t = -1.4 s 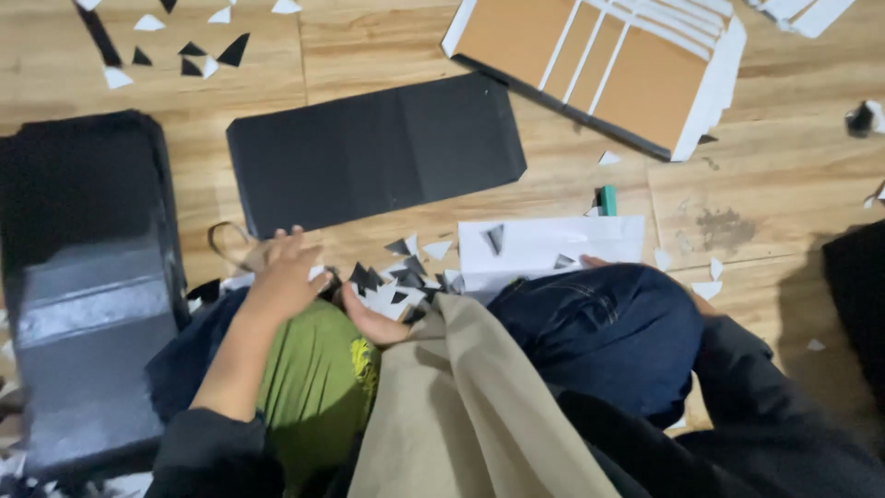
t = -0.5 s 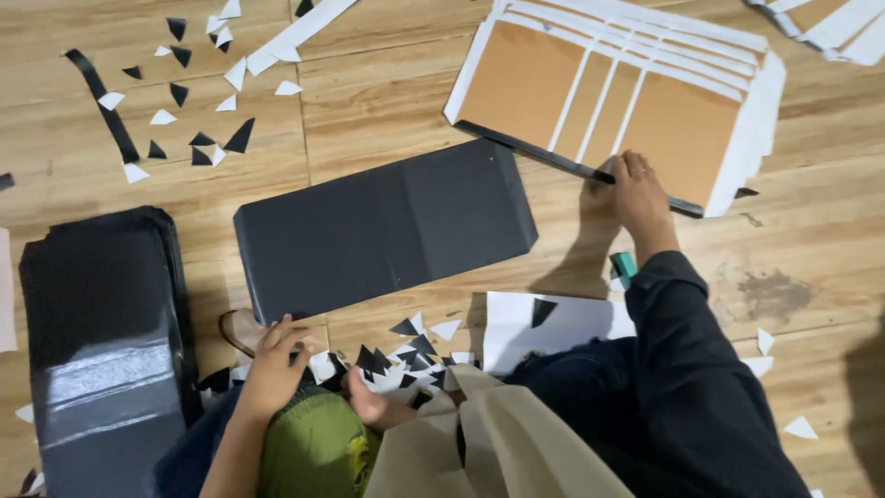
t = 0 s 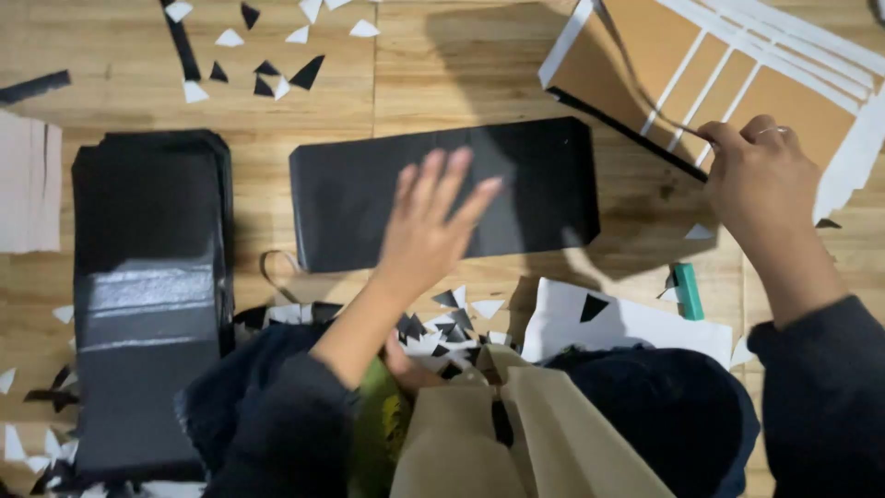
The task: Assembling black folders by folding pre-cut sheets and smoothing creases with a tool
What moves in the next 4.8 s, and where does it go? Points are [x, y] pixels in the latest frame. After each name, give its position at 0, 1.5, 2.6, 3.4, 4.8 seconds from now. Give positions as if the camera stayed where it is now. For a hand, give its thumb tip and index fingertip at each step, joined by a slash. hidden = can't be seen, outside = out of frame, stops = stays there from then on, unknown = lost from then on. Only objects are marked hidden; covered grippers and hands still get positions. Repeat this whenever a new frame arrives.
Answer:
green smoothing tool: [687, 290] [687, 290] [687, 290] [687, 290] [586, 204]
black folder sheet with brown cardboard panels: [691, 83] [430, 259] [436, 150] [436, 173] [431, 184]
left hand: [455, 209]/[487, 182] [363, 300]/[378, 283] [352, 146]/[341, 96] [466, 214]/[436, 171] [466, 230]/[444, 181]
right hand: [730, 150]/[703, 136] [544, 291]/[519, 280] [547, 125]/[547, 71] [539, 161]/[499, 125] [588, 230]/[588, 209]

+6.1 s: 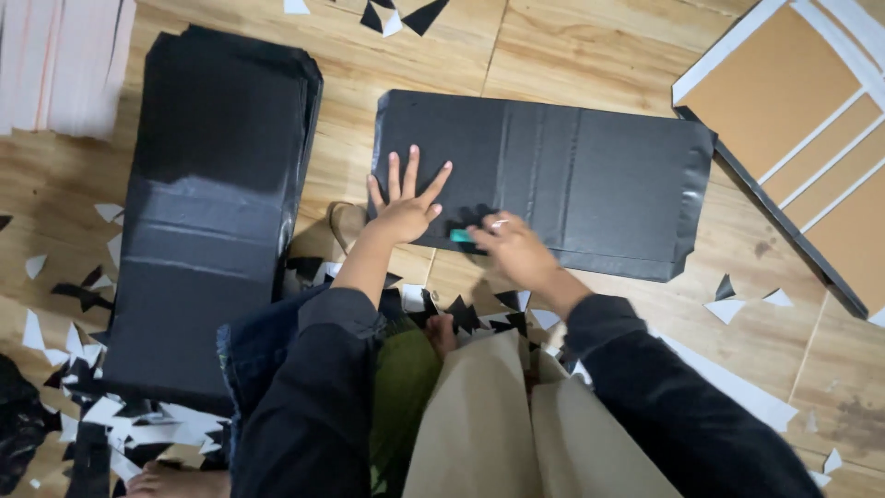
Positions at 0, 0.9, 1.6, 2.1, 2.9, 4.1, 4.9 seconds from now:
green smoothing tool: [463, 237] hidden [496, 226] [524, 226] [611, 243] [736, 329] [736, 329]
black folder sheet with brown cardboard panels: [819, 155] [819, 155] [819, 155] [819, 155] [819, 155] [848, 146] [517, 265]
left hand: [436, 203]/[445, 166] [418, 205]/[442, 172] [474, 230]/[440, 179] [475, 227]/[440, 177] [473, 226]/[437, 174] [479, 235]/[439, 178] [442, 319]/[467, 297]
right hand: [483, 250]/[473, 237] [415, 236]/[411, 228] [497, 251]/[509, 245] [529, 249]/[536, 243] [600, 261]/[616, 253] [869, 207]/[873, 181] [614, 329]/[587, 311]

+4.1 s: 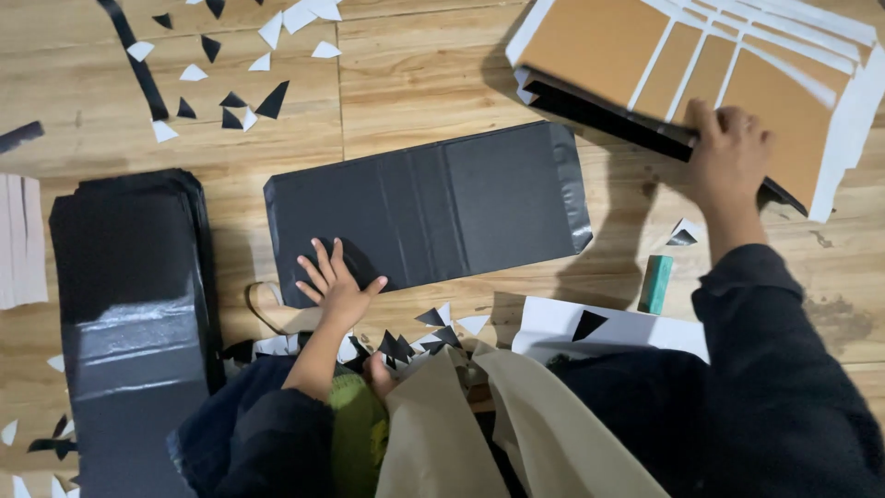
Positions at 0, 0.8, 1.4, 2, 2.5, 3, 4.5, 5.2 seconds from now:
green smoothing tool: [657, 284] [657, 284] [657, 284] [657, 284] [657, 284] hidden [541, 253] [473, 278]
black folder sheet with brown cardboard panels: [684, 80] [427, 289] [424, 192] [427, 209] stops
left hand: [386, 277]/[333, 240] [363, 369]/[376, 341] [303, 180]/[300, 175] [329, 209]/[338, 161] [451, 273]/[415, 217] [459, 276]/[415, 214] [438, 269]/[418, 211] [434, 269]/[421, 214]
right hand: [708, 131]/[697, 108] [505, 327]/[476, 319] [506, 185]/[488, 131] [496, 176]/[468, 126] [485, 217]/[464, 165] [608, 285]/[649, 236] [537, 274]/[543, 243] [470, 288]/[489, 266]

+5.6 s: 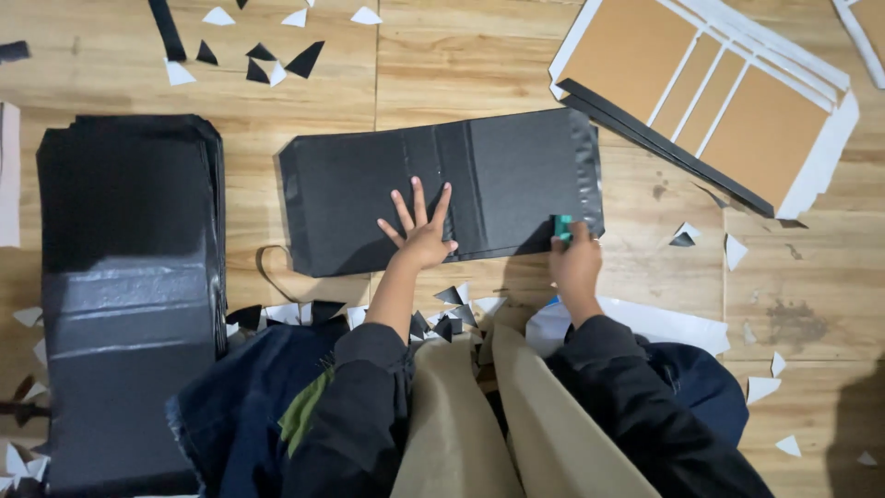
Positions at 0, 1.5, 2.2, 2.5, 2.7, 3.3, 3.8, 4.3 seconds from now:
green smoothing tool: [563, 228] [492, 227] [613, 267] stops
black folder sheet with brown cardboard panels: [700, 97] [700, 97] [700, 97] [702, 91] [699, 104] [723, 109] [698, 157] [513, 174]
left hand: [455, 244]/[447, 189] [400, 224]/[384, 185] [405, 234]/[385, 180] [407, 234]/[389, 176] [406, 234]/[389, 176] [497, 257]/[484, 210] [595, 313]/[557, 245] [530, 280]/[481, 180]
right hand: [553, 243]/[566, 232] [496, 243]/[498, 229] [669, 183]/[687, 162] [678, 164]/[691, 142] [682, 176]/[686, 160] [787, 103]/[794, 97] [770, 108]/[769, 114] [579, 141]/[573, 129]

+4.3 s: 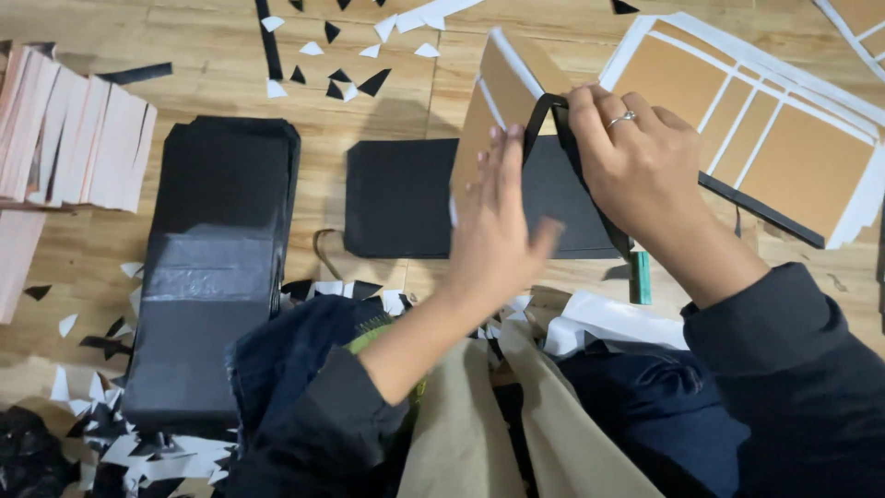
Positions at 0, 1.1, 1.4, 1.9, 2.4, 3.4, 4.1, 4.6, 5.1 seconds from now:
green smoothing tool: [642, 277] [642, 277] [642, 277] [642, 277] [642, 277] [642, 277] [568, 236] [602, 245] [585, 240]
black folder sheet with brown cardboard panels: [539, 131] [471, 200] [495, 151] [486, 154] [483, 177] [482, 191] stops
left hand: [549, 220]/[513, 133] [411, 217]/[428, 210] [410, 149]/[424, 97] [416, 158]/[421, 93] [420, 170]/[426, 110] [511, 232]/[482, 176] [518, 234]/[484, 177] [511, 230]/[485, 181] [500, 230]/[487, 184]
right hand: [591, 99]/[587, 91] [580, 228]/[575, 191] [578, 153]/[586, 111] [550, 150]/[564, 95] [542, 165]/[552, 111] [605, 236]/[625, 202] [567, 251]/[583, 241] [591, 255]/[607, 252] [574, 254]/[589, 250]

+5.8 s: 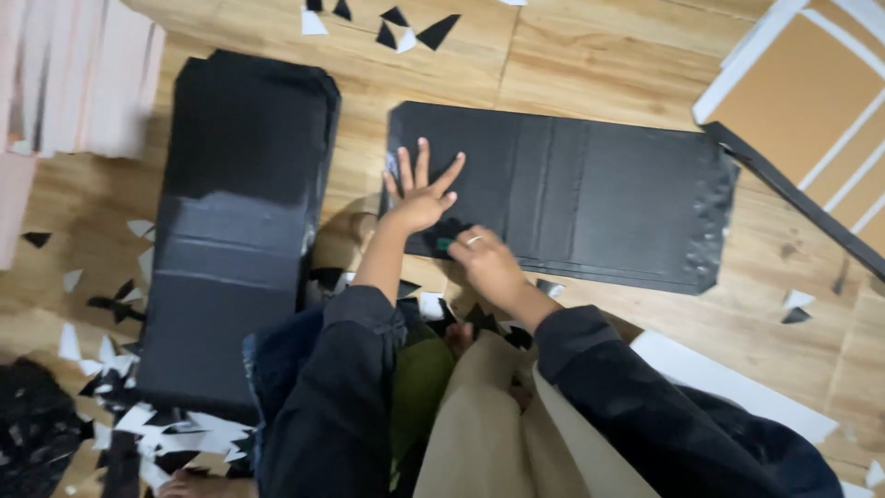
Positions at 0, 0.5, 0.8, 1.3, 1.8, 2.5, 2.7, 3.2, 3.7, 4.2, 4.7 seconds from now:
green smoothing tool: [445, 245] [451, 253] [607, 261] [741, 347] [741, 347] [741, 347] [741, 347] [741, 347] [741, 347] hidden hidden
black folder sheet with brown cardboard panels: [556, 196] [556, 196] [556, 196] [556, 196] [577, 192] [583, 186] stops
black folder sheet with brown cardboard panels: [827, 138] [827, 138] [827, 138] [827, 138] outside outside outside [612, 266] [539, 279] [569, 180] [557, 159]
left hand: [456, 192]/[461, 156] [456, 180]/[464, 163] [479, 238]/[467, 165] [489, 244]/[475, 165] [492, 241]/[475, 163] [520, 231]/[539, 169] [648, 289]/[697, 262] [541, 313]/[561, 293] [453, 324]/[485, 313] [470, 178]/[482, 134] [477, 145]/[491, 70]
right hand: [460, 253]/[456, 253] [472, 257]/[464, 259] [616, 274]/[621, 272] [761, 299]/[774, 298] [817, 192]/[834, 160] outside outside [705, 323]/[680, 298] [621, 340]/[590, 320] [656, 194]/[680, 154] [627, 164]/[660, 88]

